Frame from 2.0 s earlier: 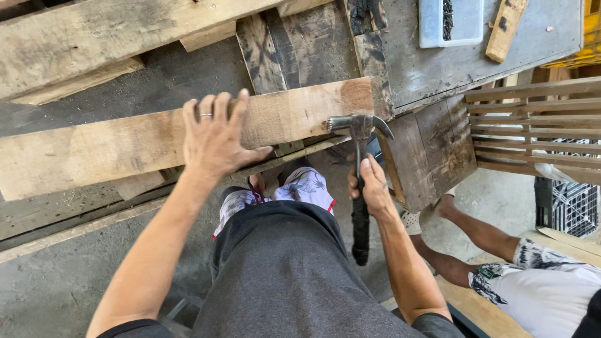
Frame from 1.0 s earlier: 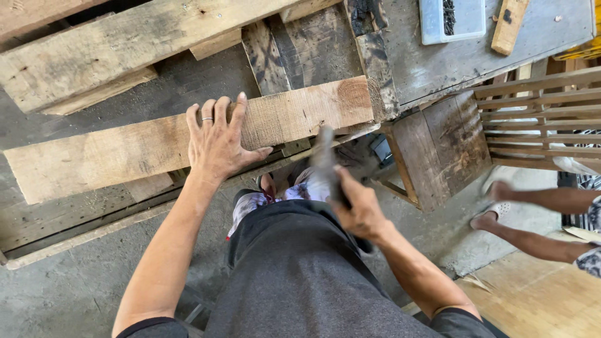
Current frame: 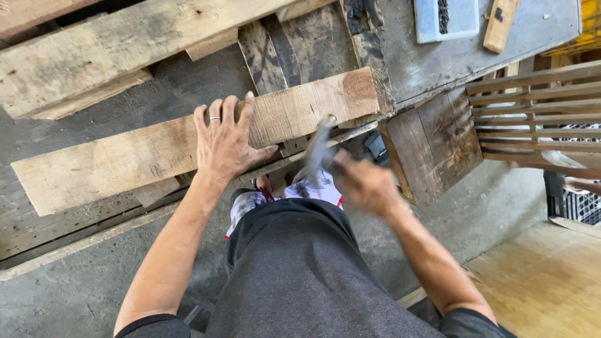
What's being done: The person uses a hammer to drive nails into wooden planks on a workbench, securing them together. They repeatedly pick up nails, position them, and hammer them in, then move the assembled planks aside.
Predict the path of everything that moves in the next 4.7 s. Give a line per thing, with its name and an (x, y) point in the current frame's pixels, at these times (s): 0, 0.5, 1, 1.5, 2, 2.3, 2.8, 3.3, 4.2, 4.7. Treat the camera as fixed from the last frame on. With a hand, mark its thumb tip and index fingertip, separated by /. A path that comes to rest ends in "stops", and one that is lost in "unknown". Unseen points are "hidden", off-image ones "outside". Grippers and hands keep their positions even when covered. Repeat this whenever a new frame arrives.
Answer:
claw hammer with black grip: (333, 167) (393, 170) (360, 176) (323, 187) (331, 168) (338, 166) (397, 157) (354, 169) (359, 154) (352, 156)
long wooden plank: (197, 141) (192, 151) (184, 149) (182, 145) (183, 143) (187, 142) (190, 145) (180, 144) (172, 152) (173, 154)
left hand: (270, 154)/(244, 96) (276, 166)/(249, 102) (263, 165)/(232, 103) (264, 160)/(230, 96) (262, 155)/(233, 93) (265, 153)/(237, 93) (268, 153)/(236, 94) (260, 158)/(230, 96) (258, 155)/(237, 104) (262, 160)/(239, 107)
right hand: (336, 181)/(335, 154) (403, 148)/(396, 155) (365, 156)/(356, 159) (316, 193)/(314, 170) (322, 178)/(322, 148) (331, 176)/(326, 151) (401, 132)/(388, 138) (360, 146)/(354, 145) (344, 144)/(356, 135) (349, 162)/(357, 147)

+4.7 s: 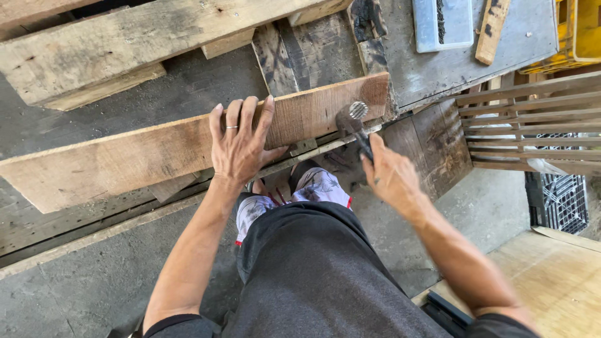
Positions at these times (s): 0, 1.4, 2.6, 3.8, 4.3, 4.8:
claw hammer with black grip: (367, 150) (387, 154) (367, 161) (425, 187) (428, 172) (449, 153)
long wooden plank: (202, 144) (206, 146) (209, 143) (213, 131) (237, 133) (253, 138)
left hand: (283, 153)/(269, 100) (283, 154)/(264, 101) (286, 155)/(267, 100) (261, 88)/(251, 91) (296, 146)/(263, 85) (319, 154)/(296, 93)
right hand: (364, 155)/(372, 142) (372, 140)/(378, 113) (351, 153)/(358, 116) (419, 176)/(421, 166) (419, 169)/(425, 147) (442, 146)/(438, 130)

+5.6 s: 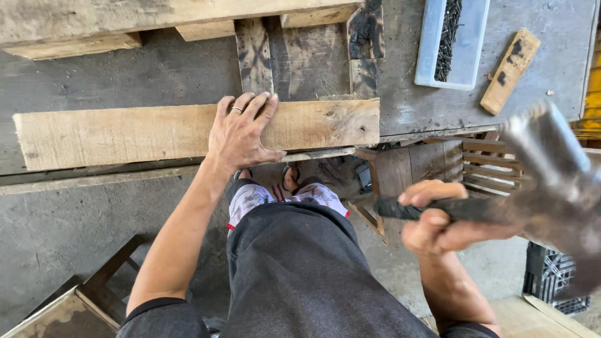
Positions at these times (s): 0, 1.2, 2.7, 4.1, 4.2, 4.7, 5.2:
claw hammer with black grip: (488, 209) (421, 134) (411, 122) stops
long wooden plank: (199, 132) (192, 128) (226, 112) (214, 125) (214, 124) (209, 118) (205, 135)
small wooden block: (338, 98) hidden (333, 118) (331, 140) (329, 140) (329, 133) hidden
left hand: (283, 159)/(274, 95) (273, 161)/(263, 87) (325, 132)/(327, 52) (320, 153)/(325, 84) (322, 153)/(325, 81) (317, 145)/(319, 71) (317, 160)/(326, 98)
right hand: (413, 200)/(416, 182) (405, 142)/(426, 118) (346, 114)/(345, 98) (318, 151)/(355, 105) (313, 153)/(352, 116) (329, 147)/(345, 86) (333, 154)/(354, 97)

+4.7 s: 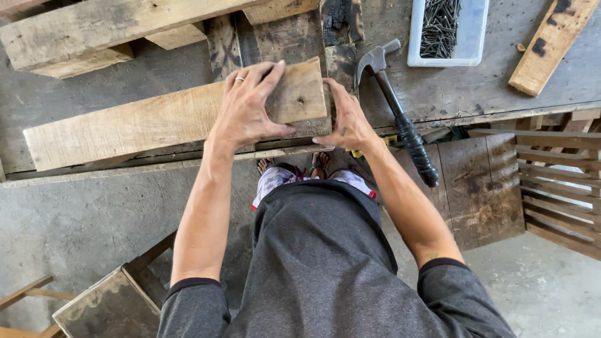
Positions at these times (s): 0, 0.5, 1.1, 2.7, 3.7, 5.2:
long wooden plank: (178, 116) (176, 132) (186, 130) (179, 131) (179, 131) (183, 134)
dark metal nail: hidden hidden hidden hidden (311, 119) (304, 133)
left hand: (291, 139)/(280, 62) (297, 156)/(296, 90) (306, 154)/(307, 91) (309, 131)/(294, 73) (320, 124)/(321, 116) (316, 132)/(315, 122)
right hand: (315, 142)/(327, 76) (319, 149)/(335, 87) (325, 148)/(338, 85) outside (406, 142)/(419, 129) (324, 159)/(347, 86)

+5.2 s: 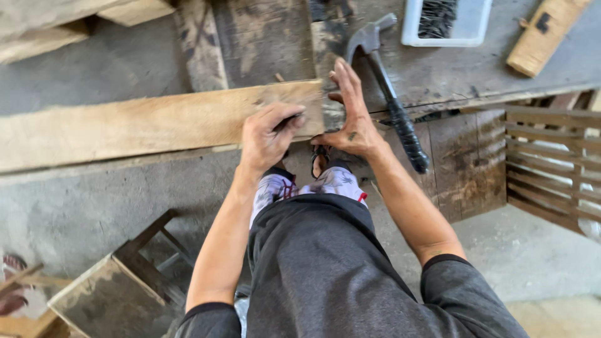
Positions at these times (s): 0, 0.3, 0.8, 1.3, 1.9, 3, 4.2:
claw hammer with black grip: (391, 94) (391, 94) (383, 88) (440, 108) (416, 156) (405, 154) (402, 147)
long wooden plank: (158, 126) (169, 123) (165, 123) (165, 123) (165, 123) (165, 123) (170, 118)
dark metal nail: (289, 120) (284, 120) (286, 122) (304, 114) (309, 108) (319, 109) (313, 105)
left hand: (303, 119)/(301, 109) (294, 120)/(292, 112) (296, 120)/(295, 115) (313, 109)/(308, 102) (317, 106)/(315, 102) (329, 119)/(323, 84) (289, 134)/(268, 59)
right hand: (312, 145)/(334, 67) (307, 144)/(325, 68) (373, 106)/(388, 81) (423, 135)/(423, 109) (412, 182)/(418, 134) (403, 166)/(413, 125) (395, 160)/(394, 146)

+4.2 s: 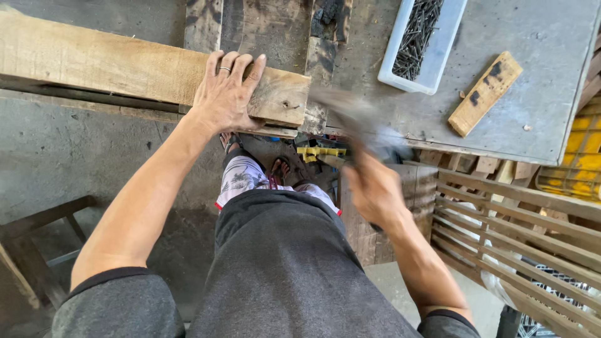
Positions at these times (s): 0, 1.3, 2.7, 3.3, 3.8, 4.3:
claw hammer with black grip: (362, 155) (425, 130) (353, 89) (353, 104) stops
long wooden plank: (146, 69) (141, 71) (144, 70) (116, 66) stops
dark metal nail: hidden hidden hidden (405, 50) (432, 72) (165, 121)
left hand: (259, 133)/(259, 56) (262, 123)/(267, 52) (253, 124)/(256, 49) (237, 129)/(246, 47) (143, 142)/(136, 138) (106, 119)/(119, 119)
right hand: (352, 170)/(354, 154) (412, 153)/(434, 126) (351, 101)/(353, 81) (395, 51)/(403, 43) (442, 55)/(431, 65) (152, 134)/(159, 111)

